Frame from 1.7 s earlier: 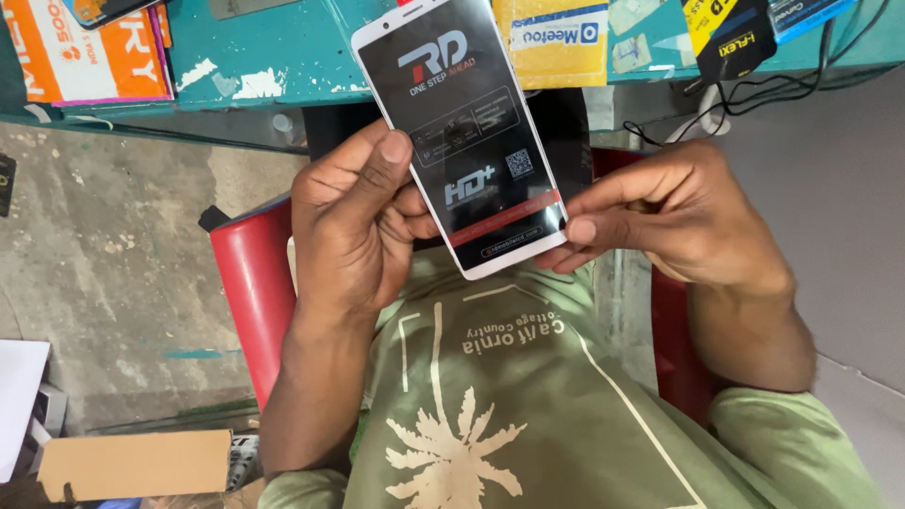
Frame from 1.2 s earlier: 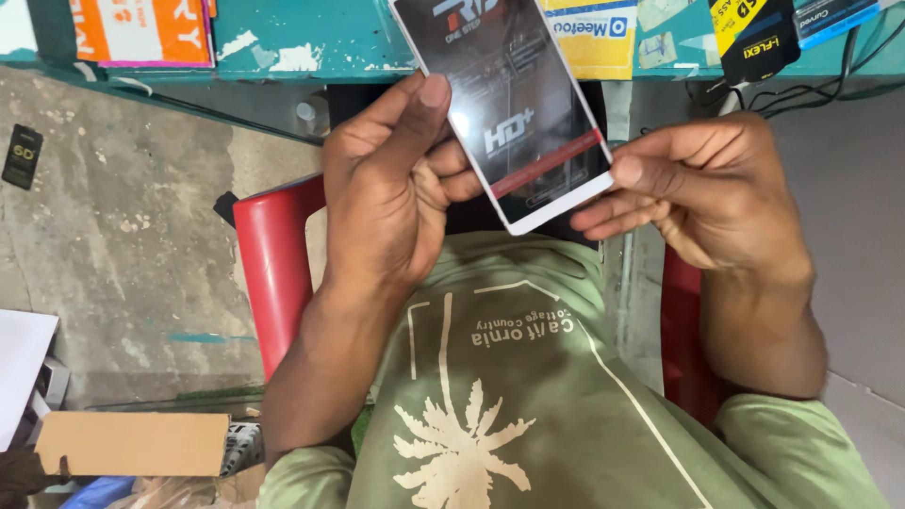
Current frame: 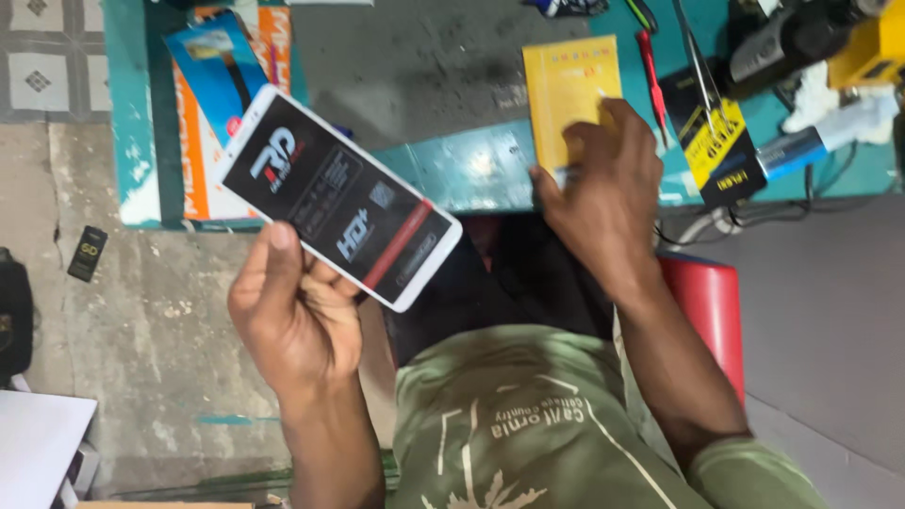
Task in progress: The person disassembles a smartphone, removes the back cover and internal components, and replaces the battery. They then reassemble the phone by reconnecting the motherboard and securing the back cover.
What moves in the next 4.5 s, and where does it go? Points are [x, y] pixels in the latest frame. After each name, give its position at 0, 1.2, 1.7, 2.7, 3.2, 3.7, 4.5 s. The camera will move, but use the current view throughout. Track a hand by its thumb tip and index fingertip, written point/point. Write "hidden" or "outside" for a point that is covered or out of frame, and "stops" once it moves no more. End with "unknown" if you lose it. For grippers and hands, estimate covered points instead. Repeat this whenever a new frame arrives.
white smartphone with open back: [339, 198] [531, 124] [512, 86] [502, 143] [492, 145] [492, 133] [492, 133]
yellow padded envelope: [570, 102] [472, 122] stops
left hand: [271, 236]/[298, 204] [458, 111]/[484, 100] [359, 38]/[355, 13] [428, 139]/[395, 82] stops
right hand: [535, 171]/[572, 123] [614, 86]/[520, 109] [533, 98]/[521, 41] [526, 181]/[520, 131] [535, 122]/[538, 99] [485, 105]/[469, 85] [451, 97]/[441, 76]

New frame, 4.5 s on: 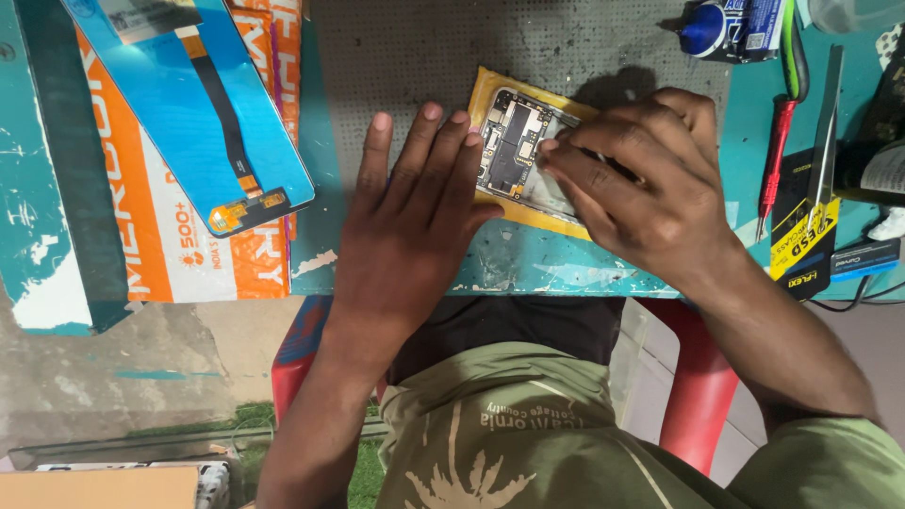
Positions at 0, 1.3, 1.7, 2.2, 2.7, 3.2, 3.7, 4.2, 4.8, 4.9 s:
left hand: [496, 214]/[469, 139] [497, 211]/[470, 137] [495, 212]/[469, 136] [494, 210]/[470, 137] [498, 210]/[474, 137] [507, 215]/[476, 136] [505, 209]/[483, 134] [505, 212]/[482, 133] [498, 211]/[478, 147] [446, 211]/[439, 167]
right hand: [550, 169]/[551, 153] [552, 170]/[544, 151] [553, 176]/[545, 155] [561, 173]/[544, 152] [711, 154]/[720, 138] [668, 199]/[683, 186] [659, 202]/[681, 180] [647, 191]/[672, 168] [684, 158]/[708, 140] [634, 177]/[656, 156]

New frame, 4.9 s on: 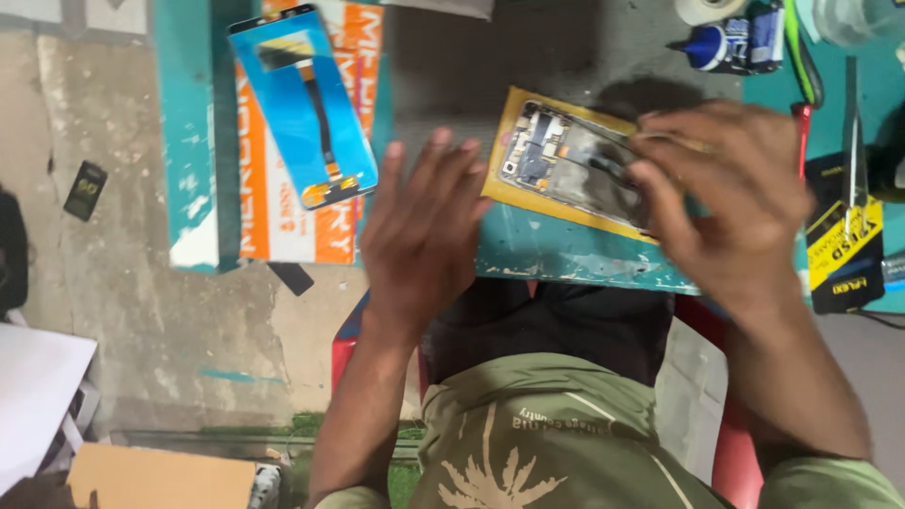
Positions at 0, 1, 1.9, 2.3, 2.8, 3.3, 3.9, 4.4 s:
blue-backed display panel: [303, 107] [389, 80] outside outside [556, 12] stops
orange and white Mercury pouch: [294, 191] [298, 131] [305, 126] [289, 117] [338, 143] [375, 103] [433, 107] [455, 187]
left hand: [476, 195]/[471, 155] [337, 181]/[258, 141] [368, 181]/[258, 126] [353, 171]/[219, 112] [378, 204]/[272, 126] [414, 143]/[315, 60] [446, 71]/[372, 56] [420, 247]/[507, 103]
right hand: [627, 166]/[639, 145] [447, 133]/[445, 94] [631, 11]/outside [612, 14]/outside [547, 61]/[558, 22] [490, 130]/[488, 102] [472, 167]/[481, 76] [531, 195]/[501, 123]

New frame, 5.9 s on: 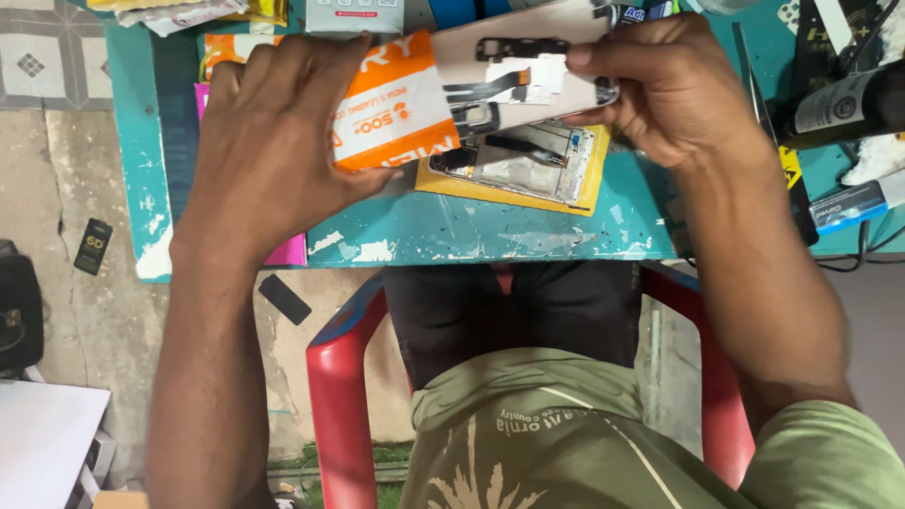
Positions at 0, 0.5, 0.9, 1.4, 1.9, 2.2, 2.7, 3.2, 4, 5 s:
orange and white Mercury pouch: [375, 110] [409, 185] [436, 228] [428, 246] [388, 167] [363, 123] [260, 123] [245, 111] [324, 76] [309, 104]
phone back cover holding small parts: [520, 68] [598, 60] [586, 59] [561, 62] [548, 56] stops
small black circuit board: hidden hidden hidden hidden hidden hidden hidden [395, 137] [437, 125] [411, 89]
left hand: [388, 177]/[363, 41] [420, 247]/[410, 128] [431, 289]/[435, 175] [430, 302]/[435, 195] [385, 223]/[381, 105] [368, 183]/[364, 59] [305, 116]/[314, 52] [245, 142]/[270, 77] [307, 85]/[334, 40] [326, 112]/[347, 61]
right hand: [585, 54]/[571, 56] [657, 68]/[641, 79] [632, 74]/[619, 83] [635, 73]/[626, 97] [621, 90]/[618, 84] [475, 88]/[439, 79] [422, 104]/[392, 102] [417, 114]/[392, 115] [455, 102]/[427, 72] [440, 54]/[418, 46]

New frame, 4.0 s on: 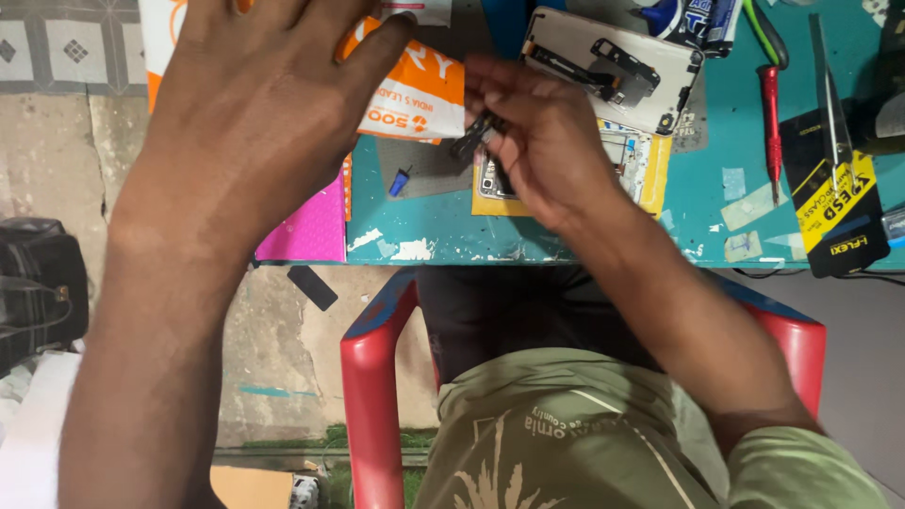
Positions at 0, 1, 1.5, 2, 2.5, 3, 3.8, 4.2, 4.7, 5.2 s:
orange and white Mercury pouch: [353, 78] [336, 101] [285, 93] [277, 96] [235, 97] [323, 209] [301, 190] [293, 161] [291, 169] [291, 169]
small black circuit board: [475, 136] [449, 97] [449, 97] [449, 97] [449, 97] [449, 97] [449, 97] [434, 115] [405, 117] [611, 70]
left hand: [334, 86]/[364, 37] [353, 109]/[377, 55] [332, 120]/[368, 61] [358, 133]/[377, 84] [315, 132]/[340, 64] [378, 254]/[325, 132] [355, 225]/[243, 118] [352, 168]/[251, 103] [455, 227]/[421, 172] [489, 234]/[471, 202]
right hand: [490, 98]/[461, 64] [476, 45]/[453, 34] [504, 31]/[513, 17] outside outside/[555, 4] [553, 11]/[538, 0] [561, 15]/outside [515, 94]/[462, 82] [493, 91]/[451, 73] [642, 116]/[637, 96]

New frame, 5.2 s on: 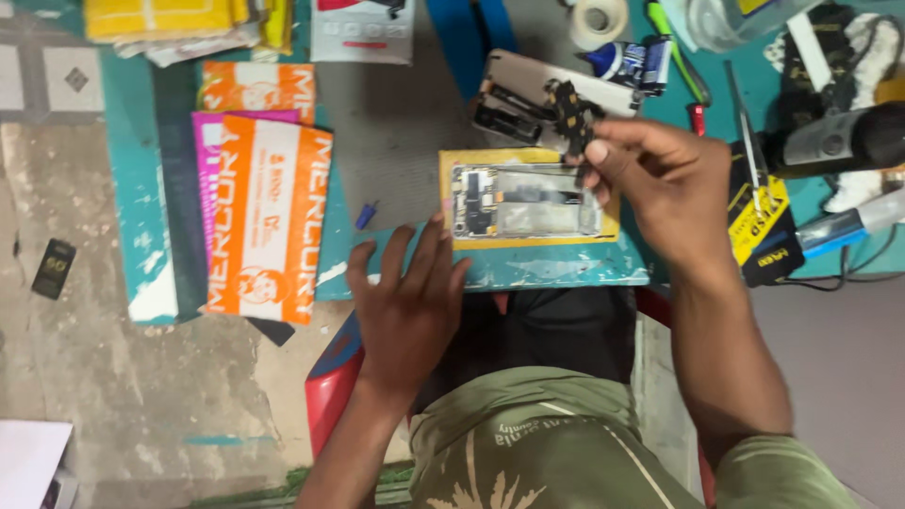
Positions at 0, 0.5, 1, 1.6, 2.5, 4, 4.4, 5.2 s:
small black circuit board: [571, 119] [651, 173] [653, 190] [643, 207] [623, 270] [622, 200] [610, 206] [600, 208]
left hand: [464, 263]/[445, 233] [462, 269]/[453, 254] [465, 291]/[453, 270] [460, 280]/[456, 266] [588, 305]/[597, 292] [555, 212]/[559, 194] [563, 209]/[565, 195] [503, 221]/[506, 196]
right hand: [595, 150]/[589, 133] [650, 204]/[650, 190] [652, 225]/[651, 211] [646, 240]/[647, 226] [631, 273]/[645, 256] [613, 262]/[628, 186] [606, 262]/[615, 204] [604, 259]/[605, 217]

